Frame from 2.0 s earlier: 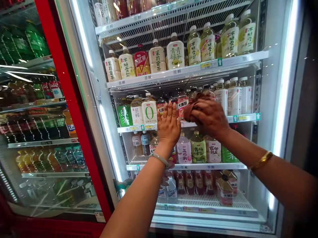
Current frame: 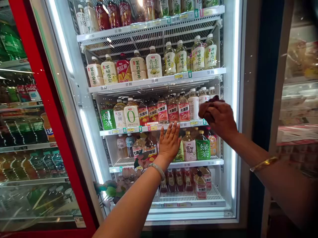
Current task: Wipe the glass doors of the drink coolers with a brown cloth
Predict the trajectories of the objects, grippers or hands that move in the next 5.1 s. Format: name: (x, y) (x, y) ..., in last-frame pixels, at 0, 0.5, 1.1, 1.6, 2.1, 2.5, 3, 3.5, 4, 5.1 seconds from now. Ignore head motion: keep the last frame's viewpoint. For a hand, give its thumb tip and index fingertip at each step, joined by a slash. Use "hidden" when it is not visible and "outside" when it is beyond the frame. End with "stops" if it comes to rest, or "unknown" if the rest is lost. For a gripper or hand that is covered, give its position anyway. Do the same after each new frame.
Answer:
brown cloth: (209, 108) (220, 107) (208, 127) (200, 140) (189, 148) (189, 157) (174, 155) (171, 149) (168, 154) (145, 158)
left hand: (179, 137)/(179, 124) (179, 138)/(179, 125) (181, 145)/(180, 133) (181, 155)/(179, 144) (178, 161)/(177, 150) (176, 162)/(174, 150) (161, 162)/(159, 149) (153, 163)/(150, 151) (148, 165)/(144, 153) (135, 166)/(131, 153)
right hand: (204, 117)/(203, 113) (215, 115)/(215, 110) (205, 137)/(202, 131) (200, 150)/(196, 142) (190, 156)/(185, 152) (184, 164)/(183, 159) (171, 165)/(168, 161) (168, 160)/(165, 154) (165, 163)/(161, 158) (139, 170)/(136, 168)

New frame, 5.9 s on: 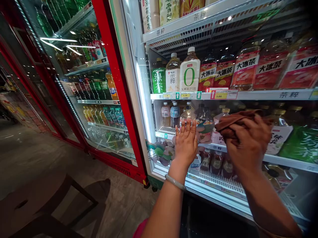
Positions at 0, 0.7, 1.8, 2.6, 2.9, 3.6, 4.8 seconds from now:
brown cloth: (240, 122) (235, 128) (239, 150) (219, 149) (239, 150) (241, 148) (241, 154)
left hand: (195, 136)/(195, 121) (204, 144)/(203, 128) (209, 154)/(208, 137) (203, 155)/(205, 141) (205, 156)/(206, 142) (209, 159)/(209, 144) (217, 160)/(217, 145)
right hand: (225, 134)/(223, 127) (222, 141)/(219, 135) (233, 161)/(229, 155) (214, 159)/(210, 154) (230, 160)/(225, 154) (234, 159)/(229, 150) (236, 164)/(232, 157)

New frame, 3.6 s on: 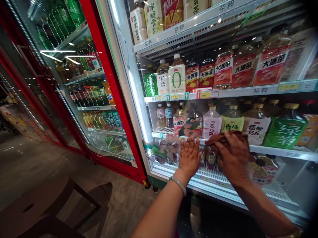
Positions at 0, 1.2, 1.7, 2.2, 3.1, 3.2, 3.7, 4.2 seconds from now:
brown cloth: (224, 140) (224, 145) (251, 142) (262, 144) (258, 154) (268, 156) stops
left hand: (199, 153)/(198, 140) (207, 153)/(204, 140) (210, 151)/(207, 138) (215, 153)/(215, 139) (226, 156)/(228, 142) (227, 155)/(229, 141) (232, 154)/(230, 141) (238, 156)/(242, 143)
right hand: (219, 151)/(214, 142) (221, 155)/(217, 149) (242, 149)/(240, 141) (251, 155)/(246, 147) (247, 164)/(241, 159) (258, 163)/(251, 159) (260, 163)/(253, 159) (260, 163)/(254, 158)

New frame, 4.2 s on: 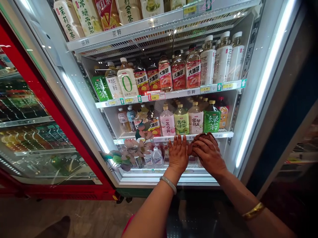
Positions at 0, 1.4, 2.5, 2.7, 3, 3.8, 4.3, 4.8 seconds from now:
brown cloth: (200, 142) (211, 135) (218, 132) (211, 142) (224, 135) (222, 145) (219, 149) (215, 153)
left hand: (186, 147)/(184, 136) (196, 147)/(195, 135) (199, 148)/(198, 135) (199, 149)/(198, 136) (200, 149)/(199, 135) (205, 156)/(206, 142) stops
right hand: (196, 149)/(192, 147) (206, 143)/(203, 137) (212, 142)/(212, 132) (209, 149)/(206, 143) (218, 143)/(218, 134) (219, 149)/(218, 146) (218, 153)/(217, 149) (212, 156)/(210, 151)

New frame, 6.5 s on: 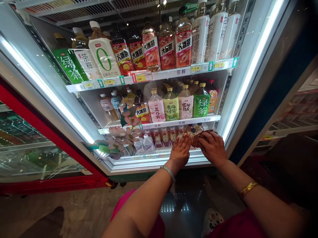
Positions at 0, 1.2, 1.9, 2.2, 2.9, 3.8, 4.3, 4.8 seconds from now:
brown cloth: (201, 139) (185, 136) (185, 123) (171, 130) (164, 124) (151, 115) (157, 118) (171, 116)
left hand: (186, 149)/(192, 137) (174, 138)/(172, 125) (165, 136)/(162, 123) (161, 137)/(158, 123) (152, 133)/(147, 119) (147, 132)/(139, 118) (152, 132)/(146, 117) (158, 129)/(153, 114)
right hand: (202, 142)/(198, 138) (185, 137)/(182, 135) (181, 128)/(181, 123) (168, 135)/(165, 132) (164, 130)/(159, 127) (152, 124)/(145, 119) (157, 125)/(153, 121) (170, 123)/(167, 118)

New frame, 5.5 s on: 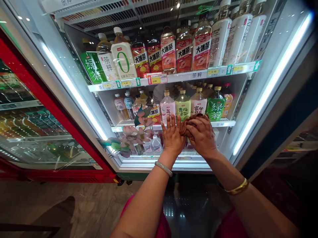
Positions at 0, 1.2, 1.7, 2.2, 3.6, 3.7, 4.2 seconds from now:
brown cloth: (193, 124) (203, 121) (221, 117) (239, 116) (264, 80) (256, 99) (252, 104)
left hand: (181, 131)/(179, 116) (191, 134)/(192, 120) (201, 136)/(202, 121) (246, 138)/(249, 113) (265, 100)/(270, 95) (258, 112)/(261, 109) (249, 119)/(255, 116)
right hand: (190, 133)/(186, 127) (202, 129)/(198, 121) (217, 124)/(220, 115) unknown

